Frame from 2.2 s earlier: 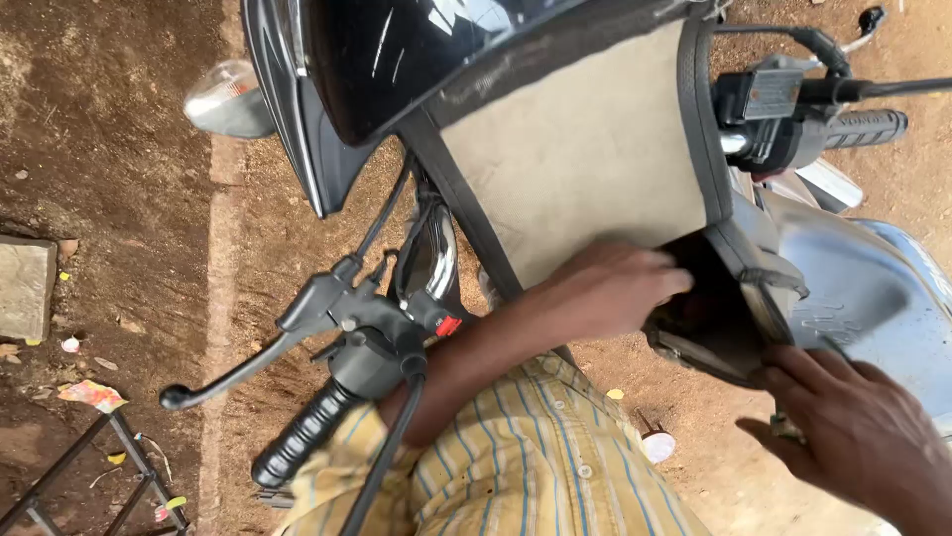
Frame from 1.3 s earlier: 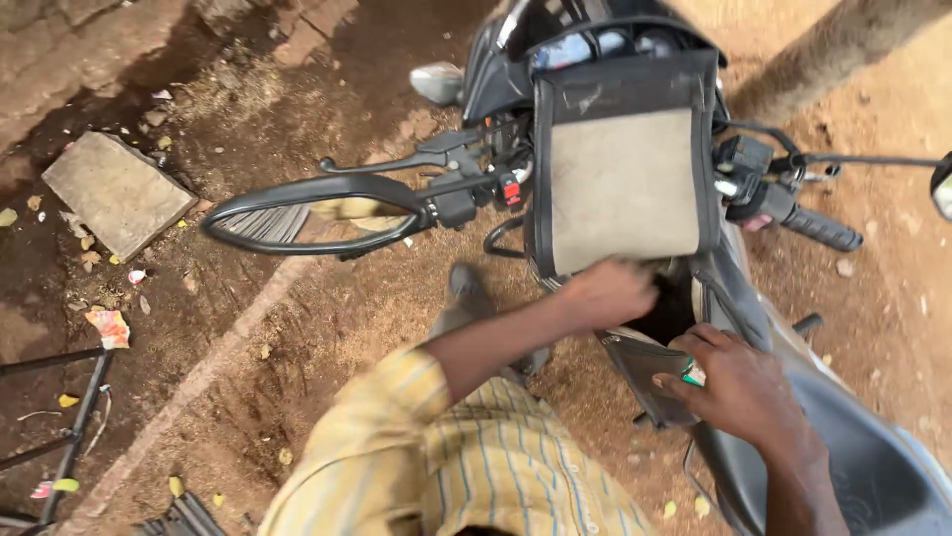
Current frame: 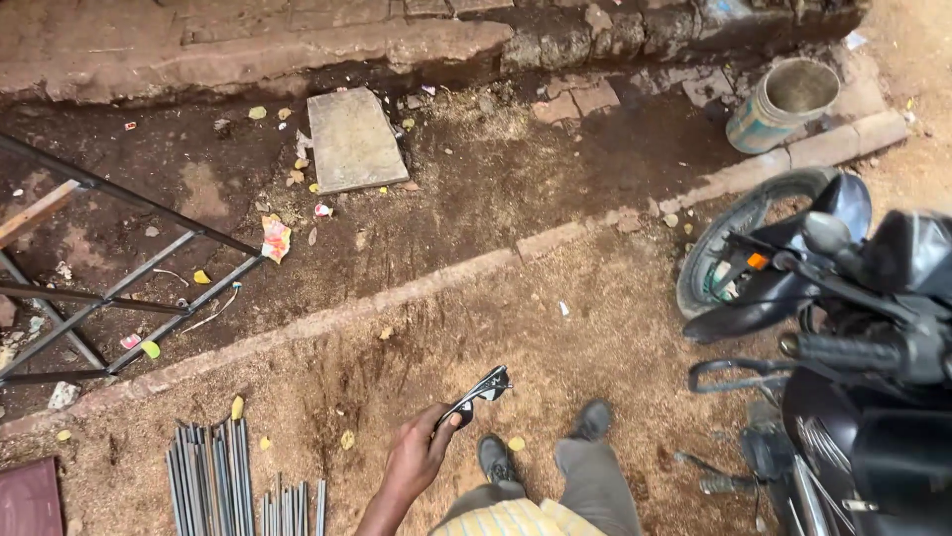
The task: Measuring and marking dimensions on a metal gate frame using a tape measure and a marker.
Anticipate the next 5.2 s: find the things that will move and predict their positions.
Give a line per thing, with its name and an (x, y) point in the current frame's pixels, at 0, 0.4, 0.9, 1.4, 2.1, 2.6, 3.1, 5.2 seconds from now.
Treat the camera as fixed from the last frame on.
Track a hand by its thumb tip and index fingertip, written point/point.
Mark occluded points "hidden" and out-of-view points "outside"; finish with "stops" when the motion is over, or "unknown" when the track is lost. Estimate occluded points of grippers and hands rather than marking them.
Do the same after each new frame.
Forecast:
green tape measure: (809, 262) (693, 220) (542, 166) (513, 47) hidden hidden outside hidden
black sunglasses: (476, 396) (484, 329) (472, 159) (469, 31) hidden hidden hidden hidden
left hand: (453, 420)/(453, 420) (459, 341)/(456, 343) (442, 145)/(442, 149) outside unknown

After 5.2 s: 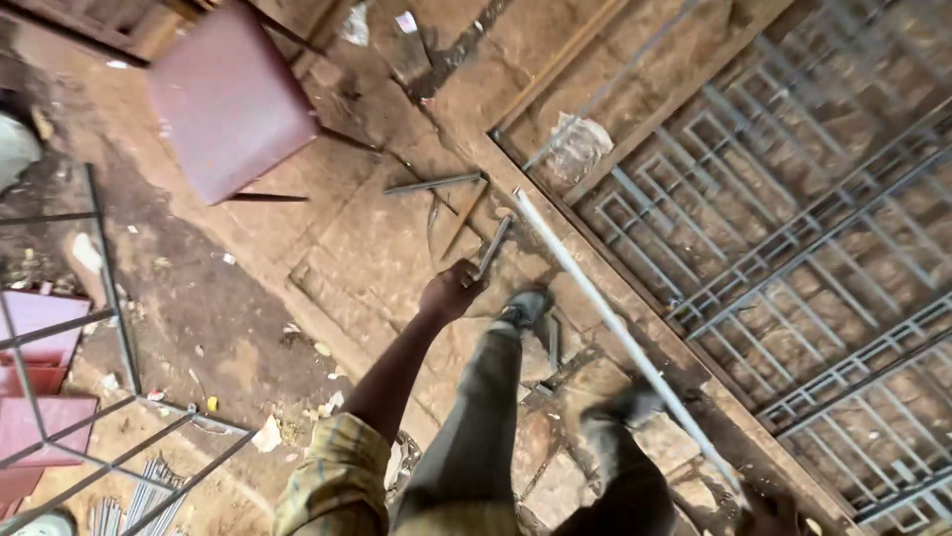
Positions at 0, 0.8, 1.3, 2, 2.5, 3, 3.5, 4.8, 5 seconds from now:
green tape measure: hidden (673, 274) (678, 268) (688, 276) (685, 277) (683, 277) (721, 292) hidden hidden
short grey metal tube offcut: (492, 249) (511, 227) (520, 216) stops
long blue-grey steel bar: (610, 86) (554, 134) (577, 119) (591, 130) stops
left hand: (487, 282)/(473, 271) (529, 166)/(521, 152) (538, 157)/(538, 154) (554, 174)/(549, 165) (555, 176)/(552, 162) (555, 171)/(550, 157) (623, 177)/(617, 171) (651, 222)/(651, 223) (656, 228)/(652, 231)

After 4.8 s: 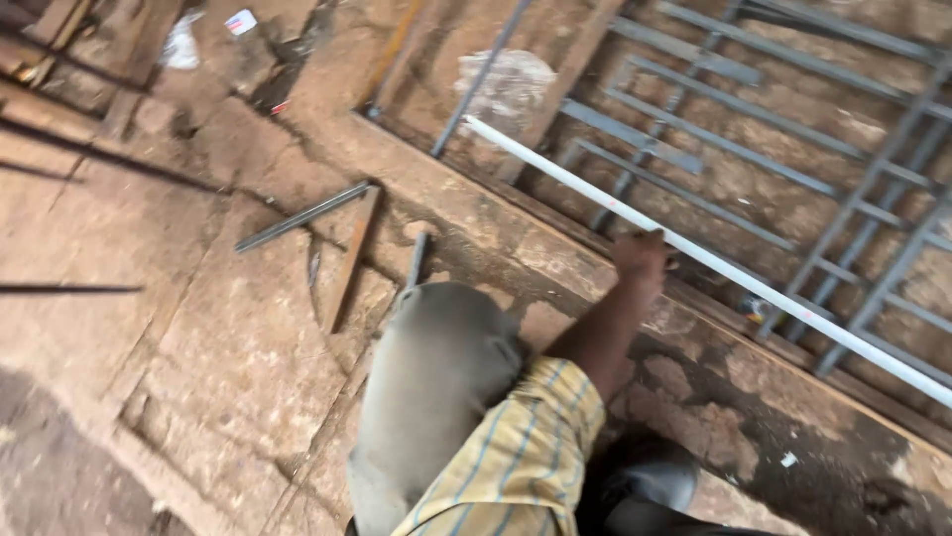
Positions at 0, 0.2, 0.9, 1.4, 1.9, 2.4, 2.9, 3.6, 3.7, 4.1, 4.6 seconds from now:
long grey steel bar: (855, 201) (855, 201) (843, 225) (829, 216) (848, 181) (844, 172) (838, 175) (821, 198) (824, 197) (820, 191) (824, 178)
left hand: (661, 231)/(661, 234) (673, 240)/(669, 248) (766, 338)/(748, 323) (745, 324)/(716, 315) (734, 330)/(721, 320) (734, 326)/(717, 324) (734, 326)/(723, 310) (738, 315)/(716, 320) (738, 317)/(719, 319) (742, 321)/(719, 319) (744, 309)/(724, 285)

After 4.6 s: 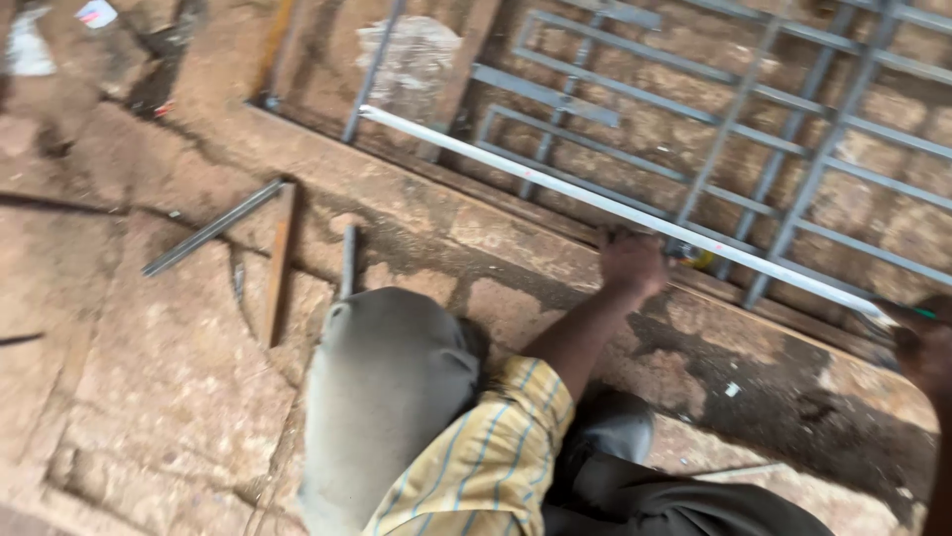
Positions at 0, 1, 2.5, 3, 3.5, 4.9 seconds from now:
green tape measure: (921, 317) (919, 319) (523, 77) (372, 136) (381, 128) (470, 142)
long grey steel bar: (729, 119) (707, 136) (715, 121) stops
long grey steel bar: (823, 153) (823, 153) (849, 101) (844, 53) (833, 37) (804, 119)
left hand: (673, 258)/(653, 238) (655, 254)/(647, 255) (591, 38)/(597, 28) (430, 138)/(426, 142) (421, 143)/(419, 117) (495, 165)/(489, 153)
right hand: (883, 306)/(865, 288) (895, 337)/(876, 309) (772, 248)/(801, 232) (733, 263)/(756, 266) (720, 251)/(736, 259) (710, 265)/(726, 264)

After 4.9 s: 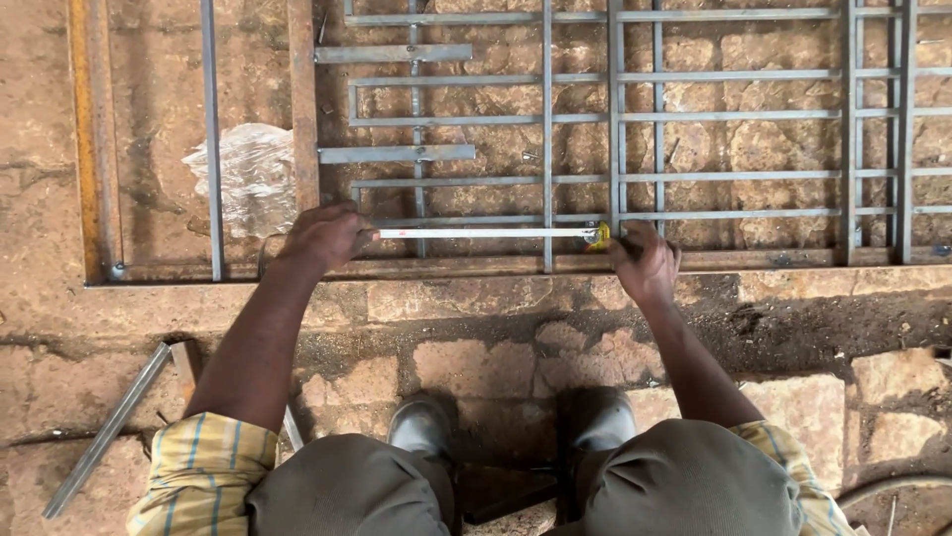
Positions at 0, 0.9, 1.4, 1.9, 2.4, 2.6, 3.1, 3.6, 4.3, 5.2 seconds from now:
green tape measure: (342, 235) (336, 231) (340, 235) (338, 237) (327, 239) (327, 241) (347, 256) (412, 298) (532, 266) (609, 228)
long grey steel bar: (614, 119) (599, 105) (600, 101) (597, 129) (594, 140) (597, 143) outside stops
long grey steel bar: (849, 134) (849, 134) (849, 134) (849, 134) (849, 134) (849, 134) (849, 134) (849, 134) (950, 87) (896, 87)
long grey steel bar: (906, 132) (906, 132) (906, 132) (906, 132) (906, 132) (906, 132) (906, 132) (906, 132) (906, 132) outside
left hand: (376, 246)/(366, 235) (370, 239)/(358, 229) (371, 241)/(360, 236) (369, 244)/(358, 235) (358, 246)/(349, 236) (358, 249)/(348, 239) (376, 263)/(372, 255) (452, 302)/(426, 292) (564, 271)/(560, 268) (646, 237)/(633, 232)
right hand: (606, 247)/(619, 239) (589, 246)/(609, 222) (594, 244)/(594, 235) (585, 247)/(598, 217) (578, 250)/(591, 222) (578, 251)/(591, 223) (634, 233)/(644, 217) (789, 209)/(776, 206) (774, 222)/(771, 227) (841, 228)/(862, 231)

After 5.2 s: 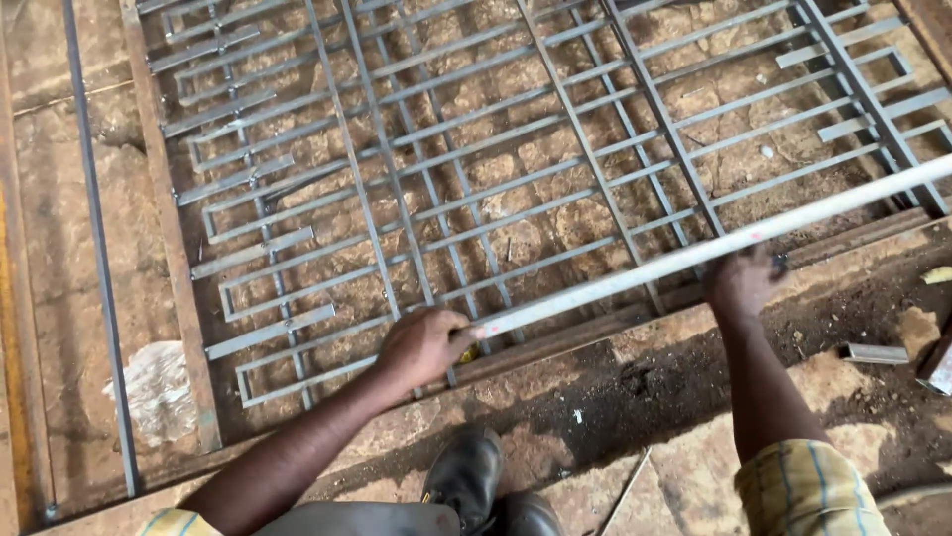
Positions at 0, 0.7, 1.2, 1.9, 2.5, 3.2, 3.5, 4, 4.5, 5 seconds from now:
green tape measure: (442, 339) (441, 256) (481, 285) (513, 276) (502, 282) (505, 282) (507, 279) (266, 253) (234, 352) (372, 288)
long grey steel bar: (591, 158) (591, 158) (591, 158) (591, 158) (591, 158) (587, 188) (587, 194) (587, 208) (584, 208) (575, 193)
long grey steel bar: (665, 125) (642, 146) (641, 145) (629, 169) (623, 174) (606, 178) (606, 184) (594, 204) (592, 207) (602, 186)
left hand: (474, 337)/(470, 334) (472, 258)/(450, 263) (504, 283)/(489, 294) (536, 279)/(518, 285) (528, 286)/(512, 285) (529, 284)/(514, 289) (525, 275)/(513, 282) (324, 240)/(308, 242) (276, 340)/(259, 353) (407, 288)/(389, 287)
right hand: (706, 250)/(730, 245) (689, 256)/(727, 249) (677, 274)/(689, 267) (656, 278)/(662, 277) (646, 276)/(653, 279) (633, 289)/(636, 287) (636, 286)/(641, 283) (635, 298)/(636, 296) (625, 297)/(642, 295) (648, 288)/(649, 284)

